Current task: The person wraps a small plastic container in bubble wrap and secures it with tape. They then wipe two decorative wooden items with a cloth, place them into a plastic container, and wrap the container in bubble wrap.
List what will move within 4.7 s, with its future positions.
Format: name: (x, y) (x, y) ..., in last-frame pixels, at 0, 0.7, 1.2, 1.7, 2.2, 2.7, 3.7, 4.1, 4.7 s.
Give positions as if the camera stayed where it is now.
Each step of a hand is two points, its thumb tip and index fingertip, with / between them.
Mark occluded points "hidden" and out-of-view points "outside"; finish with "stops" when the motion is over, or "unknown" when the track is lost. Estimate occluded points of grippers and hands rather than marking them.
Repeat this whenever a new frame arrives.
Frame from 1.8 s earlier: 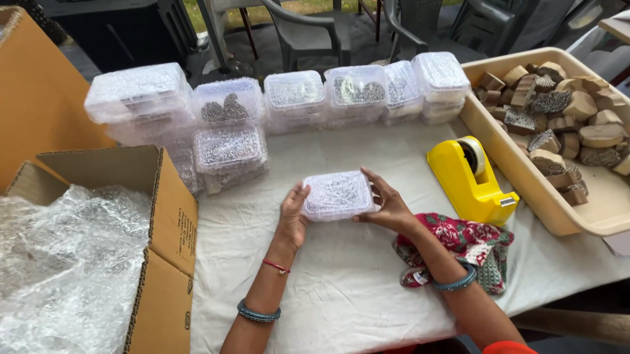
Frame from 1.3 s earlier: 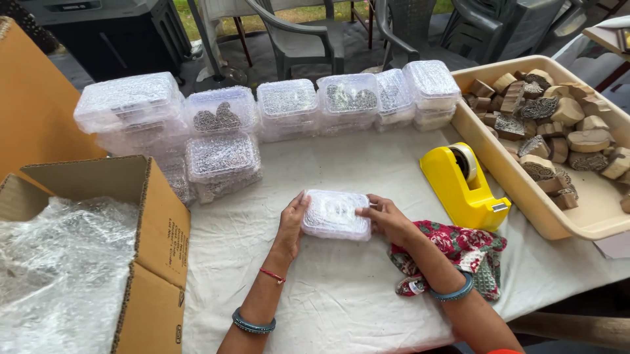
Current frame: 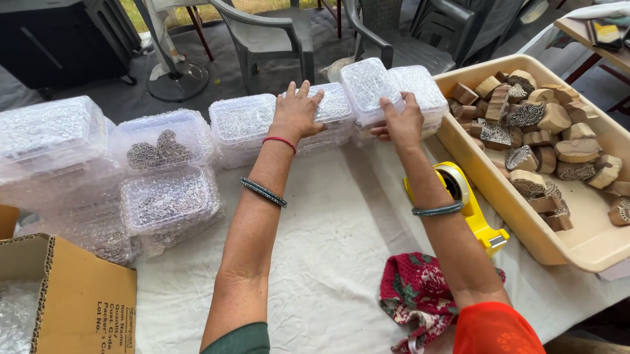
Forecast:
tree-shaped carved wooden block: (544, 205) (544, 205) (544, 205) (544, 205) (544, 205) (544, 205) (567, 181) (319, 268) (287, 275)
left hand: (325, 128)/(322, 88) (323, 130)/(322, 88) (327, 124)/(326, 84) (306, 232)/(305, 212) (287, 261)/(291, 248) (281, 269)/(285, 256) (281, 273)/(286, 259) (275, 273)/(315, 266) (263, 263)/(296, 253)
right hand: (381, 96)/(400, 90) (360, 80)/(361, 64) (361, 80)/(361, 63) (476, 161)/(472, 165) (562, 243)/(559, 252) (554, 210)/(568, 191) (562, 188)/(573, 177) (336, 277)/(336, 263) (412, 312)/(411, 279)

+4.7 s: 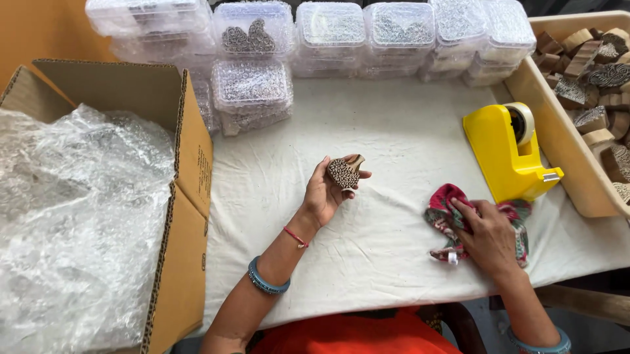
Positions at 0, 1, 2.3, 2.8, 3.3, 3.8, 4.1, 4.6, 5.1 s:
red floral cloth: (463, 221) (354, 178) (346, 177) (359, 170) (350, 166) (351, 166) (355, 161) (370, 164) (362, 183)
tree-shaped carved wooden block: (345, 172) (327, 166) (326, 168) (328, 142) (331, 153) (334, 164) (334, 159) (334, 151) (344, 164)
left hand: (326, 158)/(356, 155) (312, 153)/(343, 163) (306, 144)/(333, 152) (333, 150)/(334, 132) (340, 173)/(337, 164) (339, 168)/(336, 153) (335, 169)/(335, 153) (338, 158)/(331, 151) (342, 162)/(343, 151)
right hand: (450, 228)/(456, 199) (345, 198)/(337, 183) (337, 186)/(342, 167) (353, 159)/(366, 159) (348, 182)/(340, 165) (352, 176)/(344, 155) (339, 190)/(335, 163) (379, 154)/(372, 142) (353, 175)/(362, 158)

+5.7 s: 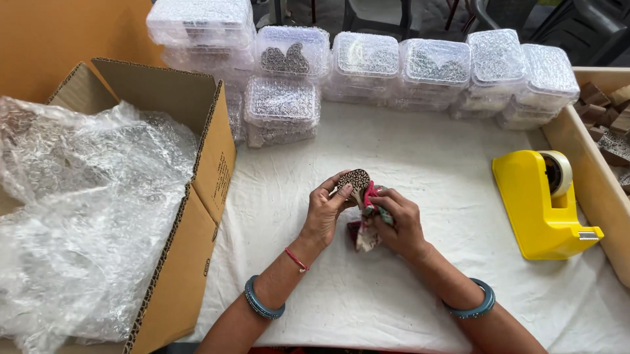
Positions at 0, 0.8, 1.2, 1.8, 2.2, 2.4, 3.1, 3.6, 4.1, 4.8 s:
red floral cloth: (370, 216) (374, 208) (375, 213) (376, 207) (363, 216) (380, 206) (365, 222) (364, 215) (375, 225) (368, 231)
tree-shaped carved wooden block: (353, 184) (357, 186) (359, 187) (340, 182) (341, 184) (347, 183) (359, 182) stops
left hand: (350, 187)/(352, 172) (365, 211)/(363, 169) (354, 189)/(354, 172) (333, 183)/(332, 172) (338, 180)/(334, 173) (338, 176)/(338, 174) (351, 179)/(360, 175) (357, 206)/(358, 177) (362, 192)/(356, 177) (352, 185)/(357, 183)
right hand: (378, 212)/(373, 196) (374, 202)/(374, 181) (378, 193)/(376, 192) (380, 199)/(381, 191) (369, 222)/(362, 205) (384, 194)/(385, 186) (364, 205)/(378, 207) (372, 211)/(361, 194) (385, 199)/(375, 186) (379, 215)/(368, 209)

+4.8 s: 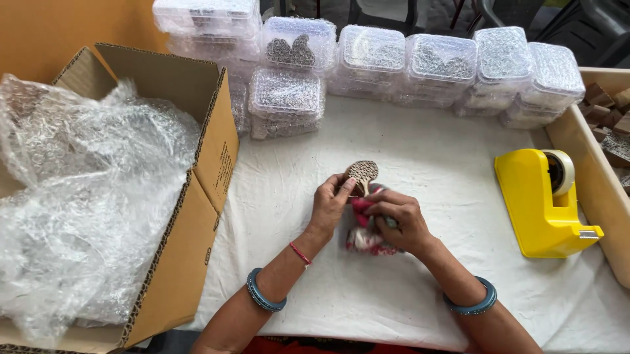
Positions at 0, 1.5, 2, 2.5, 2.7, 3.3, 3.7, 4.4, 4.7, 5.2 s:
red floral cloth: (368, 226) (400, 243) (396, 245) (396, 245) (396, 245) (378, 244) (333, 215) (388, 205) (377, 218) (407, 220)
tree-shaped carved wooden block: (361, 174) (424, 171) stops
owl-shaped carved wooden block: hidden outside (627, 204) (613, 192) (442, 221) (346, 194) (350, 185) (348, 199) (357, 207) (366, 194)
left hand: (354, 181)/(358, 178) (384, 202)/(386, 181) (362, 191)/(364, 177) (366, 189)/(368, 176) (388, 197)/(402, 186) (330, 168)/(363, 171) (332, 171)/(359, 175) (319, 170)/(361, 186) (340, 176)/(373, 188) (374, 205)/(366, 185)
right hand: (380, 211)/(369, 205) (391, 250)/(393, 211) outside/(627, 186) outside (463, 215)/(451, 212) (386, 255)/(385, 226) (342, 226)/(342, 212) (397, 187)/(402, 173) (360, 210)/(373, 195) (394, 204)/(405, 198)

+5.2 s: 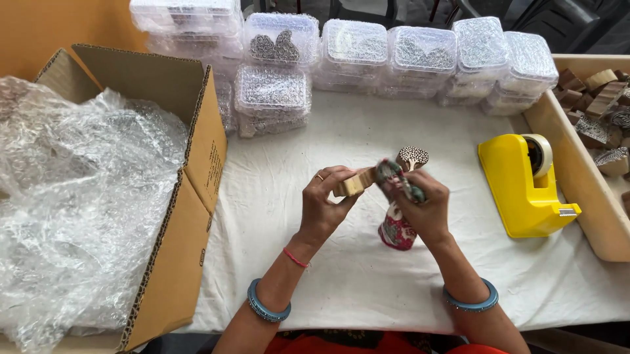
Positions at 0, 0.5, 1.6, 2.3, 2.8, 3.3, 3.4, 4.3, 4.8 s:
red floral cloth: (397, 205) (338, 232) (361, 222) (351, 223) (352, 215) (352, 223) (358, 218) (363, 210) (354, 207)
owl-shaped carved wooden block: (355, 182) (347, 178) (333, 180) (332, 171) (334, 171) (350, 199) (354, 200) (340, 194) (340, 176)
left hand: (363, 192)/(354, 173) (351, 186)/(344, 170) (335, 169)/(330, 164) (326, 171)/(319, 156) (339, 178)/(324, 153) (334, 171)/(342, 158) (344, 176)/(332, 151) (314, 169)/(352, 169) (337, 176)/(345, 169)
right hand: (383, 190)/(393, 184) (354, 233)/(347, 212) (360, 203)/(361, 193) (353, 217)/(352, 201) (359, 207)/(359, 191) (358, 201)/(354, 184) (354, 206)/(354, 187) (363, 206)/(365, 188) (359, 212)/(357, 189)

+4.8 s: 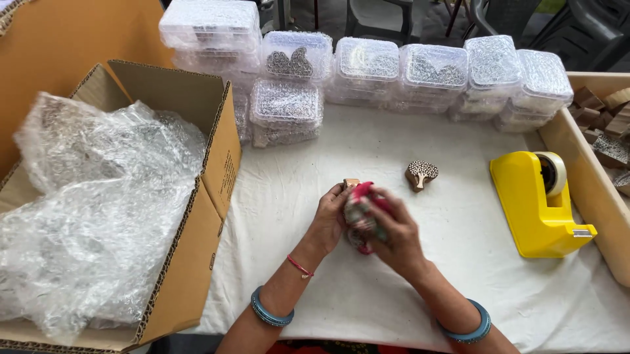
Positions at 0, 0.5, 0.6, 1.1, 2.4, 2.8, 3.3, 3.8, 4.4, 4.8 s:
red floral cloth: (362, 216) (374, 225) (397, 208) (389, 216) (361, 242) (376, 270) (376, 270) (378, 272) (353, 225) (355, 231)
owl-shaped carved wooden block: (350, 187) (348, 189) (361, 199) (373, 204) (360, 195) (342, 190) (378, 202) (459, 186) (437, 182) (437, 182)
left hand: (348, 187)/(357, 181) (335, 182)/(347, 170) (356, 194)/(355, 170) (374, 218)/(359, 171) (357, 203)/(337, 164) (334, 195)/(325, 188) (349, 205)/(360, 201) (403, 269)/(398, 239) (348, 190)/(352, 185) (328, 307)/(326, 251)
right hand: (368, 223)/(367, 199) (379, 233)/(374, 218) (398, 208)/(400, 191) (381, 202)/(388, 198) (374, 254)/(364, 239) (368, 237)/(375, 203) (363, 225)/(383, 189) (446, 197)/(466, 178) (355, 257)/(364, 194) (367, 237)/(357, 203)

